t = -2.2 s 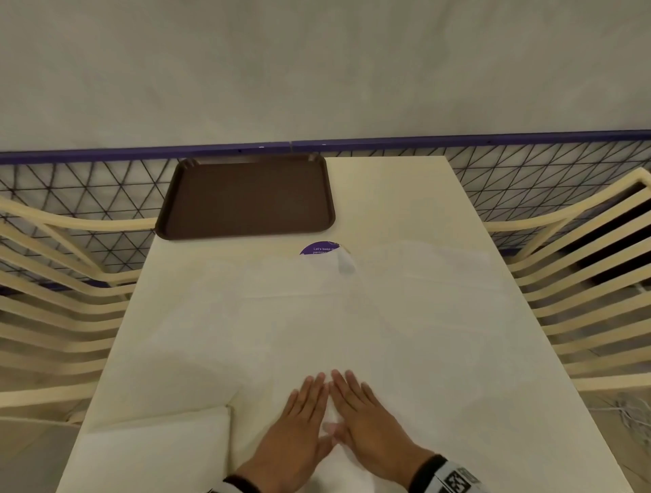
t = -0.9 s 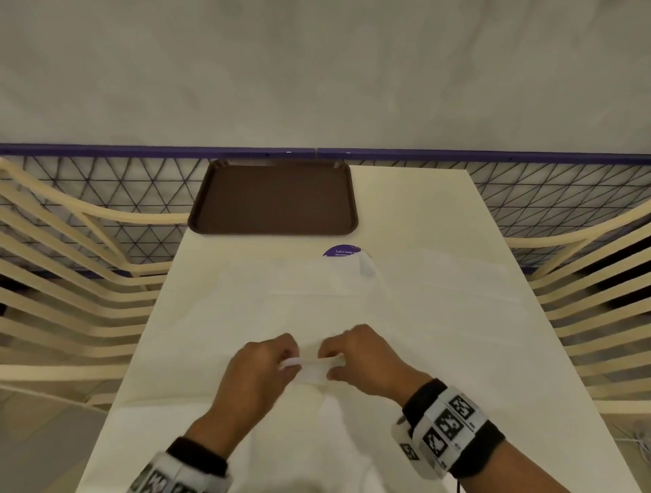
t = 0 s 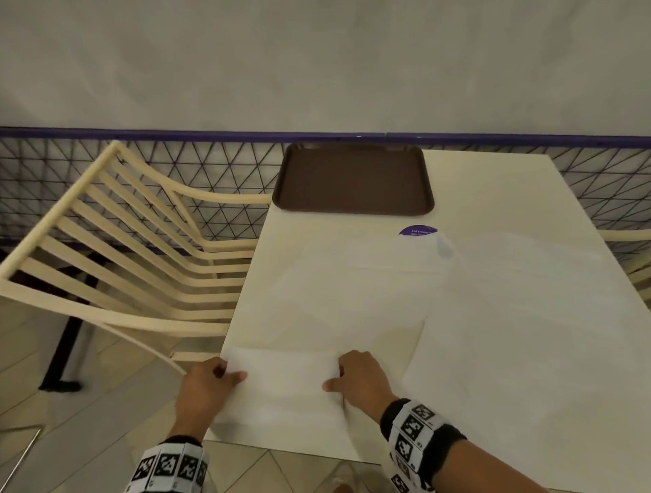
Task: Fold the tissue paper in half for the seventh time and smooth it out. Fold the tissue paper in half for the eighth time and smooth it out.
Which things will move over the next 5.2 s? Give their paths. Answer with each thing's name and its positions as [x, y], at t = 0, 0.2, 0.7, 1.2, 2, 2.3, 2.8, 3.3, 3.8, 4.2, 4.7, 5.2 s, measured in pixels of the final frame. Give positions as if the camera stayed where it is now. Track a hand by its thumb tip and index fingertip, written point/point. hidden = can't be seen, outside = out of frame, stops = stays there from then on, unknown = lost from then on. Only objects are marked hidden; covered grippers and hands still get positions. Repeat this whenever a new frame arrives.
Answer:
white tissue paper sheet: [549, 280] [549, 280] [549, 280] [549, 280] [590, 244] [524, 254] [491, 338] [478, 329] [450, 370] [452, 351] stops
left hand: [243, 369]/[227, 382] [245, 374]/[230, 363] [390, 292]/[388, 283] [507, 266]/[499, 253] [592, 261]/[604, 244] [541, 259]/[520, 217] [437, 315]/[429, 308] [398, 338]/[424, 328] [392, 375]/[398, 374] [392, 341]/[387, 321] [449, 410]/[431, 353] [414, 340]/[409, 302]
right hand: [323, 385]/[345, 381] [332, 377]/[350, 375] [503, 332]/[506, 335] [573, 329]/[575, 309] [575, 243]/[571, 237] [543, 260]/[529, 263] [523, 274]/[509, 265] [532, 344]/[537, 334] [491, 374]/[503, 379] [510, 352]/[516, 315] [468, 394]/[461, 366] [497, 392]/[488, 401]

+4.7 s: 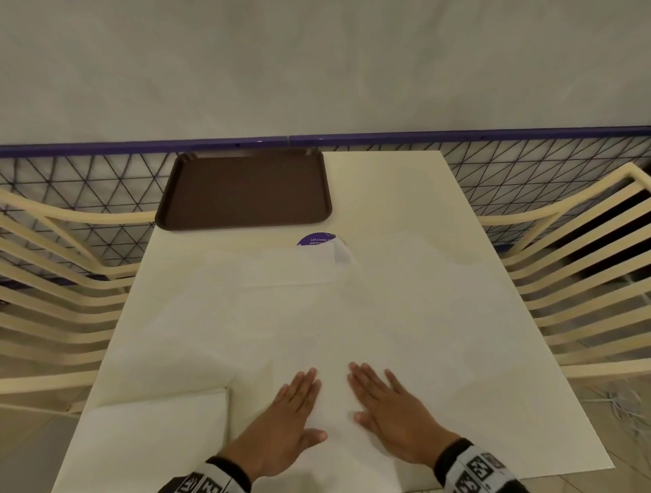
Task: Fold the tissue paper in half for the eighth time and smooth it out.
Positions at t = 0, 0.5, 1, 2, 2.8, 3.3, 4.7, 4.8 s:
white tissue paper sheet: [332, 372] [332, 372] [311, 359] [137, 447] hidden hidden hidden hidden
white tissue paper sheet: hidden hidden hidden hidden [395, 296] [395, 296] [337, 302] [341, 296]
left hand: [329, 436]/[318, 373] [304, 361]/[300, 320] [294, 363]/[299, 361] [107, 440]/[70, 454] [350, 272]/[351, 261] [374, 257]/[363, 251] [282, 316]/[267, 279] [287, 307]/[260, 266]
right hand: [358, 408]/[356, 376] [384, 400]/[383, 407] [330, 359]/[313, 319] [207, 439]/[225, 430] [444, 338]/[439, 322] [456, 340]/[450, 319] [368, 280]/[360, 271] [375, 295]/[365, 287]

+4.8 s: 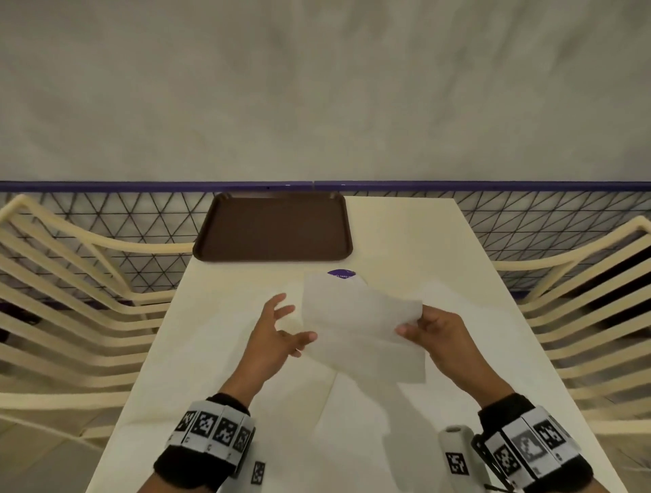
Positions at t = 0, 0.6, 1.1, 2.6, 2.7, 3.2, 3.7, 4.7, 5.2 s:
white tissue paper sheet: [362, 329] [357, 402] [352, 394] [356, 393] [356, 393] [318, 383] [176, 456] [174, 443] [174, 443]
left hand: [314, 335]/[290, 296] [319, 428]/[319, 428] [315, 386]/[312, 362] [321, 406]/[315, 364] [326, 399]/[319, 343] [307, 380]/[306, 380] [123, 443]/[104, 471] [337, 379]/[331, 365] [352, 355]/[343, 358]
right hand: [397, 327]/[389, 319] [411, 444]/[407, 438] [396, 390]/[417, 395] [403, 422]/[400, 423] [409, 443]/[399, 443] [331, 375]/[325, 361] [232, 421]/[240, 419] [416, 398]/[417, 405] [434, 403]/[436, 408]

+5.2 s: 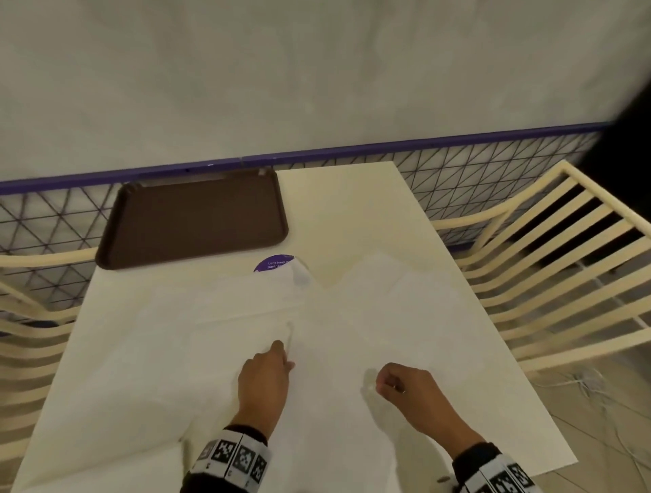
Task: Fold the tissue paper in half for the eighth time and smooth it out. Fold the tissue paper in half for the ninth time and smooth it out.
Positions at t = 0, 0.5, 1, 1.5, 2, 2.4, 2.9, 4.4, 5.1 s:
white tissue paper sheet: [334, 386] [306, 391] [287, 349] [290, 352] [295, 409] [291, 377] [292, 399] [287, 396] [280, 384]
left hand: [292, 351]/[281, 357] [289, 380]/[277, 378] [240, 364]/[226, 377] [214, 397]/[225, 391] [274, 440]/[271, 411] [222, 358]/[211, 377] [238, 466]/[240, 459] [250, 446]/[241, 406] [254, 383]/[252, 379]
right hand: [379, 387]/[380, 394] [297, 357]/[281, 338] [312, 292]/[316, 295] [356, 367]/[349, 362] [290, 401]/[309, 409] [342, 333]/[339, 335] [352, 428]/[343, 427] [333, 416]/[334, 420] [300, 369]/[284, 326]

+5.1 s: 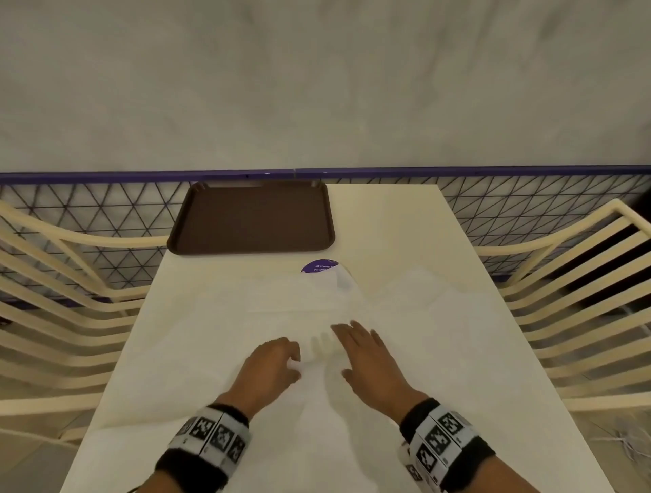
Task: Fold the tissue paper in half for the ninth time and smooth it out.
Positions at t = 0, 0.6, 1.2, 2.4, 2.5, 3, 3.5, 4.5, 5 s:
white tissue paper sheet: [323, 374] [151, 446] [144, 456] stops
white tissue paper sheet: hidden hidden hidden [418, 317] [418, 317] [418, 317] [424, 310] [344, 310] [315, 351]
left hand: [300, 368]/[300, 364] [96, 426]/[95, 439] [82, 477]/[67, 480] [338, 329]/[337, 318] [364, 317]/[359, 306] [409, 287]/[389, 272] [412, 272]/[406, 271] [310, 266]/[302, 279] [273, 410]/[287, 393]
right hand: [343, 362]/[332, 320] [210, 410]/[218, 411] [213, 416]/[219, 385] [436, 378]/[432, 384] [458, 379]/[452, 385] [498, 384]/[495, 385] [483, 363]/[481, 363] [396, 264]/[395, 267] [381, 391]/[374, 388]

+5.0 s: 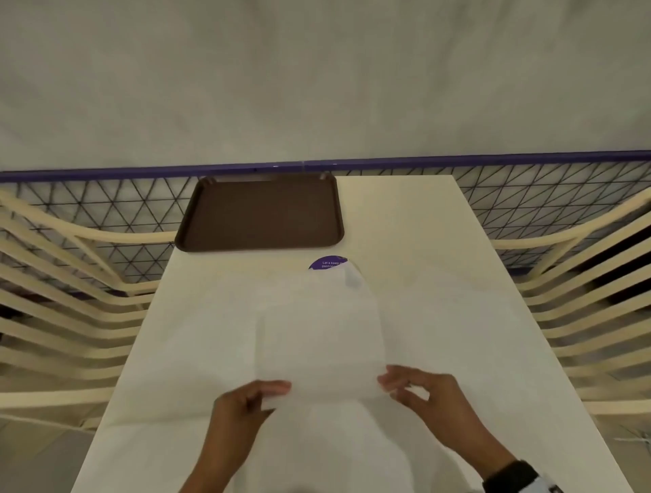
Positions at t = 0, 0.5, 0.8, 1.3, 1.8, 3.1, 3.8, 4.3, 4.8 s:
white tissue paper sheet: [320, 354] [321, 372] [323, 379] [323, 379] [323, 379] [167, 455] [161, 461] [172, 463] [167, 466]
left hand: [278, 414]/[291, 398] [282, 370]/[278, 377] [299, 395]/[302, 382] [293, 419]/[290, 402] [304, 377]/[290, 336] [122, 447]/[108, 433] [82, 439]/[90, 434] [89, 467]/[96, 455] outside/[79, 465]
right hand: [390, 397]/[382, 395] [369, 344]/[363, 340] [376, 378]/[363, 348] [375, 402]/[377, 375] [374, 395]/[364, 361] [221, 395]/[234, 409] [229, 410]/[231, 422] [249, 458]/[242, 473] [238, 462]/[240, 471]

